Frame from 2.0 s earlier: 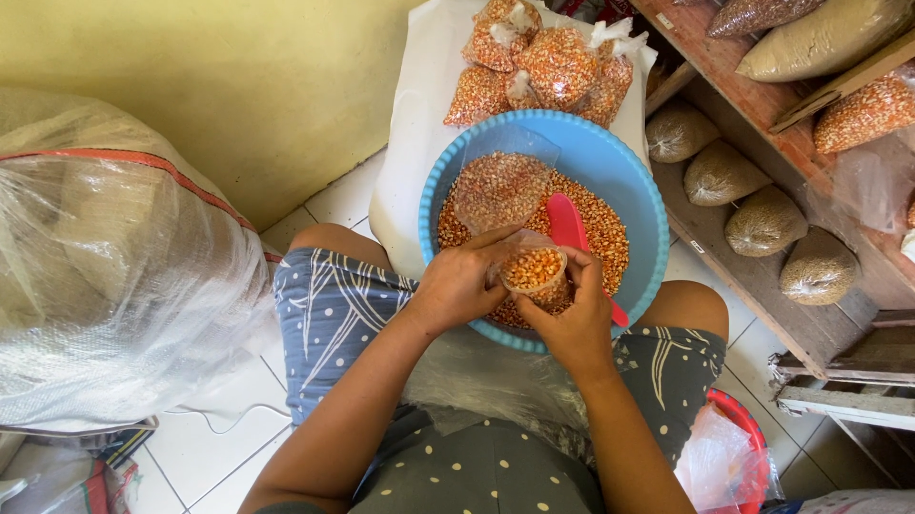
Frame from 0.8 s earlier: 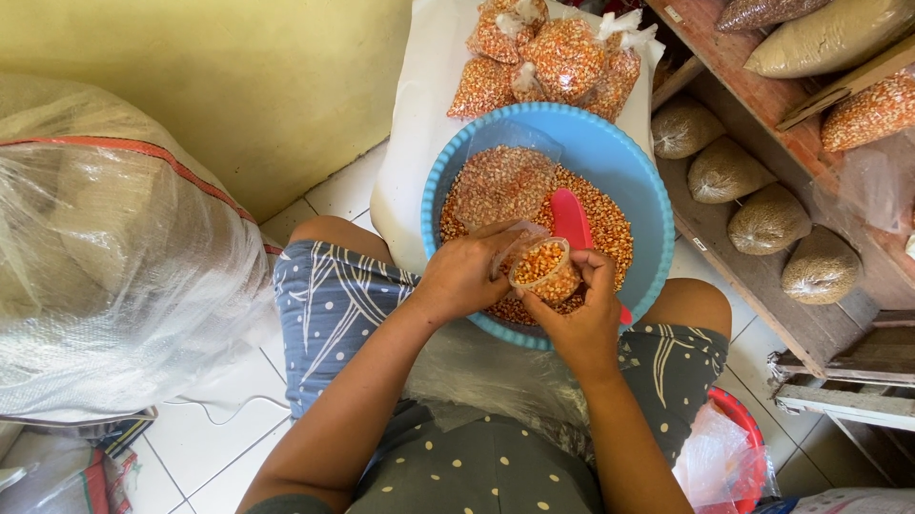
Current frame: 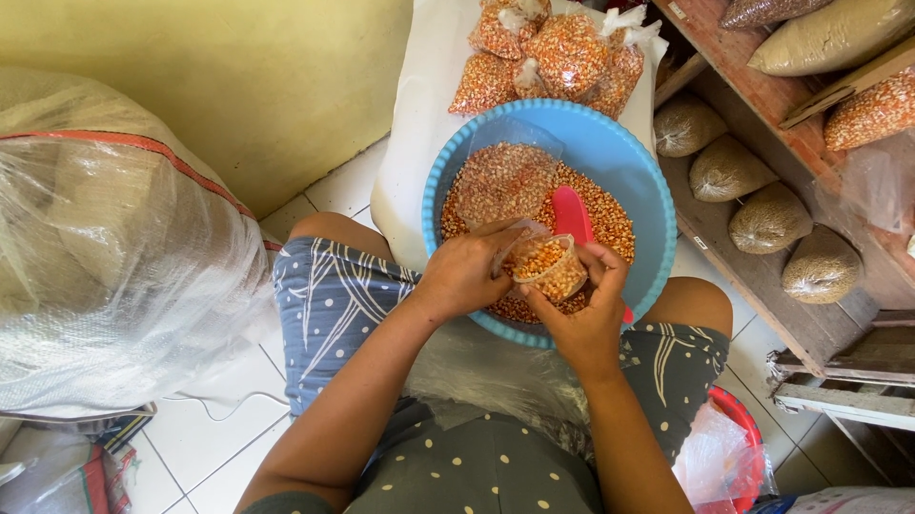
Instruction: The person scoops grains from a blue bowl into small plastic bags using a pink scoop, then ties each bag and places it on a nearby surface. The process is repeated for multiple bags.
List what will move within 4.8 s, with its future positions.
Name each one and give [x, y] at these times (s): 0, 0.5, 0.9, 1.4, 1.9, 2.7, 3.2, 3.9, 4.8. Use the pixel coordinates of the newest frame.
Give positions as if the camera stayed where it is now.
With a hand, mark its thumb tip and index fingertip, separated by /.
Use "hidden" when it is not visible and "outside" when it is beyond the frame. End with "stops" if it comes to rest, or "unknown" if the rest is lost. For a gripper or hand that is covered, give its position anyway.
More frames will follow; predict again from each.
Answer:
small clear plastic cup: [548, 266] [547, 266] [549, 267] [548, 267] [546, 267] [547, 264] [541, 257] [537, 249] [636, 237]
open clear plastic bag: [509, 181] [509, 182] [508, 182] [510, 182] [509, 181] [509, 181] [508, 182] [507, 182] [551, 202]
left hand: [501, 278]/[526, 234] [504, 278]/[530, 230] [502, 278]/[531, 231] [499, 276]/[530, 232] [498, 275]/[529, 230] [502, 279]/[530, 231] [505, 277]/[530, 229] [517, 275]/[530, 225] [554, 208]/[567, 159]
right hand: [522, 288]/[593, 246] [518, 289]/[579, 245] [518, 290]/[588, 246] [519, 294]/[582, 249] [520, 292]/[572, 249] [523, 286]/[573, 243] [517, 283]/[577, 227] [517, 276]/[558, 224] [608, 258]/[690, 209]

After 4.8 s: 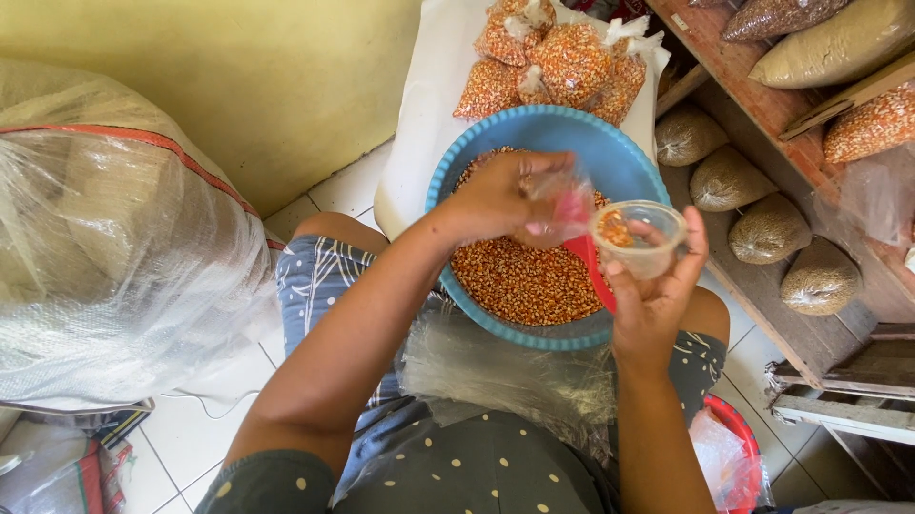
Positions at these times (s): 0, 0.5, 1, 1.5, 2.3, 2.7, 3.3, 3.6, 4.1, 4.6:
small clear plastic cup: [638, 238] [619, 249] [569, 247] [519, 246] stops
pink plastic scoop: [589, 258] [589, 258] [589, 258] [599, 226] [608, 247] [588, 238] [545, 292] [605, 251] [569, 233] [547, 271]
open clear plastic bag: [555, 204] [597, 104] [610, 116] stops
left hand: [559, 209]/[572, 162] [609, 70]/outside [588, 306]/[574, 206] [528, 275]/[514, 208] stops
right hand: [610, 259]/[690, 213] [591, 273]/[653, 233] [543, 277]/[604, 222] [620, 264]/[623, 249] [641, 285]/[642, 259] [616, 284]/[621, 247] [563, 302]/[548, 288] [637, 289]/[635, 258] [604, 273]/[602, 241] [564, 282]/[554, 268]

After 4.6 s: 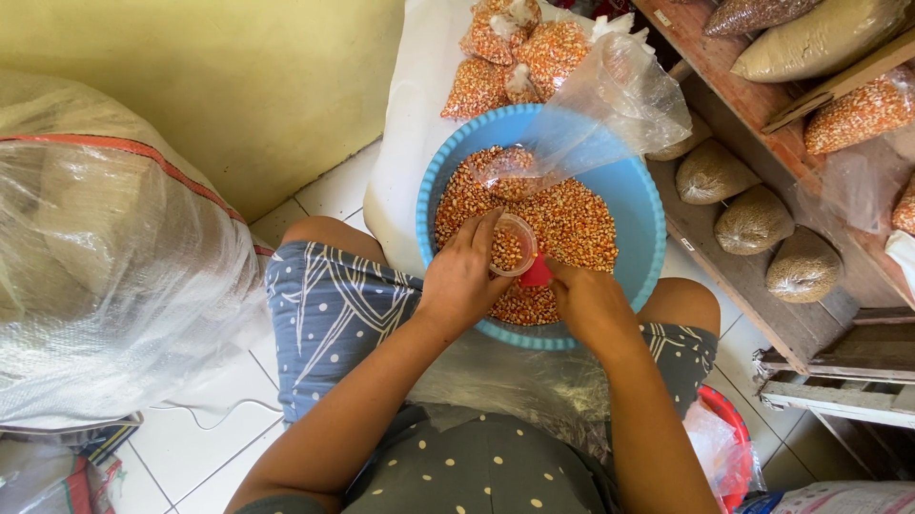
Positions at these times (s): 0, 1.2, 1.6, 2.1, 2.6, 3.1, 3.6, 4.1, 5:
pink plastic scoop: [538, 271] [594, 271] [565, 281] [570, 234] [580, 223] [579, 250] [562, 231] [541, 261] [566, 225]
right hand: [555, 282]/[545, 267] [630, 291]/[618, 279] [601, 302]/[587, 286] [609, 277]/[601, 248] [603, 257]/[606, 232] [615, 290]/[607, 257] [601, 274]/[596, 239] [559, 275]/[549, 259] [605, 265]/[600, 230]

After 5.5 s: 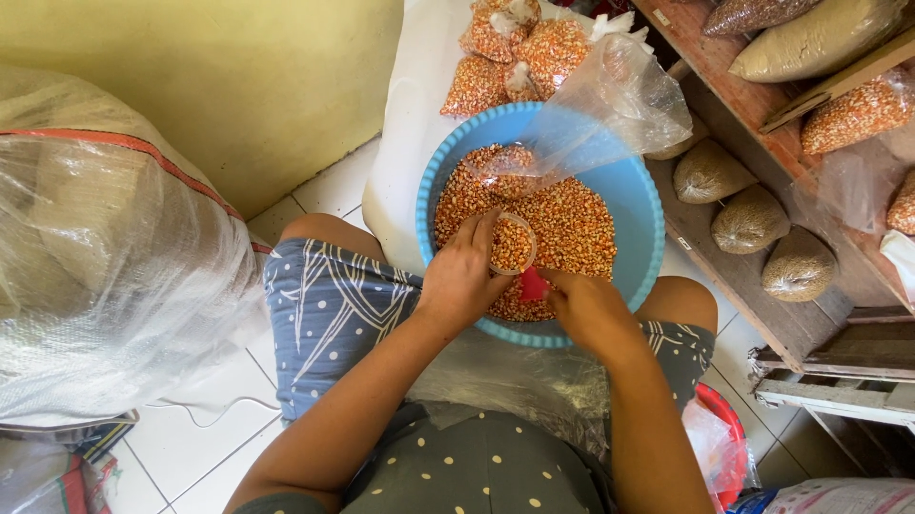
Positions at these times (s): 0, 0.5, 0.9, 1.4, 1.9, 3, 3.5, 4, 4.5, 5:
small clear plastic cup: [508, 244] [507, 244] [508, 246] [511, 248] [513, 250] [511, 256] [510, 252] [538, 259] [696, 221] [728, 93]
pink plastic scoop: [535, 286] [582, 238] [557, 232] [550, 250] [562, 236] [545, 247] [551, 248] [586, 283] stops
open clear plastic bag: [598, 114] [598, 114] [598, 114] [598, 114] [598, 114] [598, 114] [598, 114] [598, 114] [647, 91] [608, 130]
left hand: [512, 273]/[495, 210] [510, 275]/[494, 213] [512, 273]/[494, 212] [511, 282]/[492, 195] [515, 284]/[493, 193] [522, 282]/[499, 190] [521, 279]/[493, 193] [556, 300]/[504, 189] [672, 113]/[662, 73] [606, 110]/[634, 79]
right hand: [552, 297]/[536, 277] [621, 276]/[615, 242] [591, 275]/[589, 236] [575, 300]/[578, 258] [580, 288]/[589, 247] [583, 291]/[576, 256] [587, 290]/[581, 258] [539, 309]/[568, 243] [656, 265]/[721, 179] [683, 150]/[774, 40]

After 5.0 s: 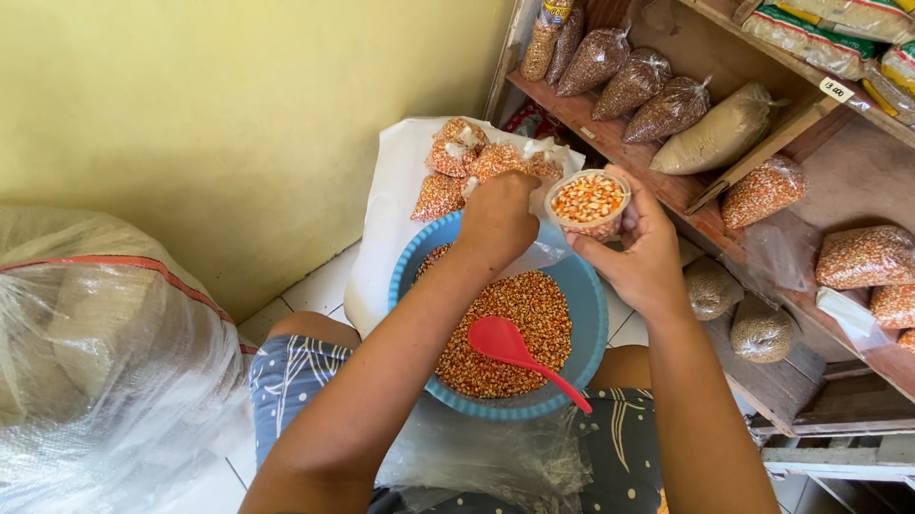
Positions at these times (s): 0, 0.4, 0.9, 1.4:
small clear plastic cup: [588, 204] [575, 210] stops
open clear plastic bag: [535, 228] [519, 247] stops
right hand: [566, 245]/[609, 169] [561, 248]/[593, 180] [563, 241]/[606, 175] [557, 242]/[599, 177]

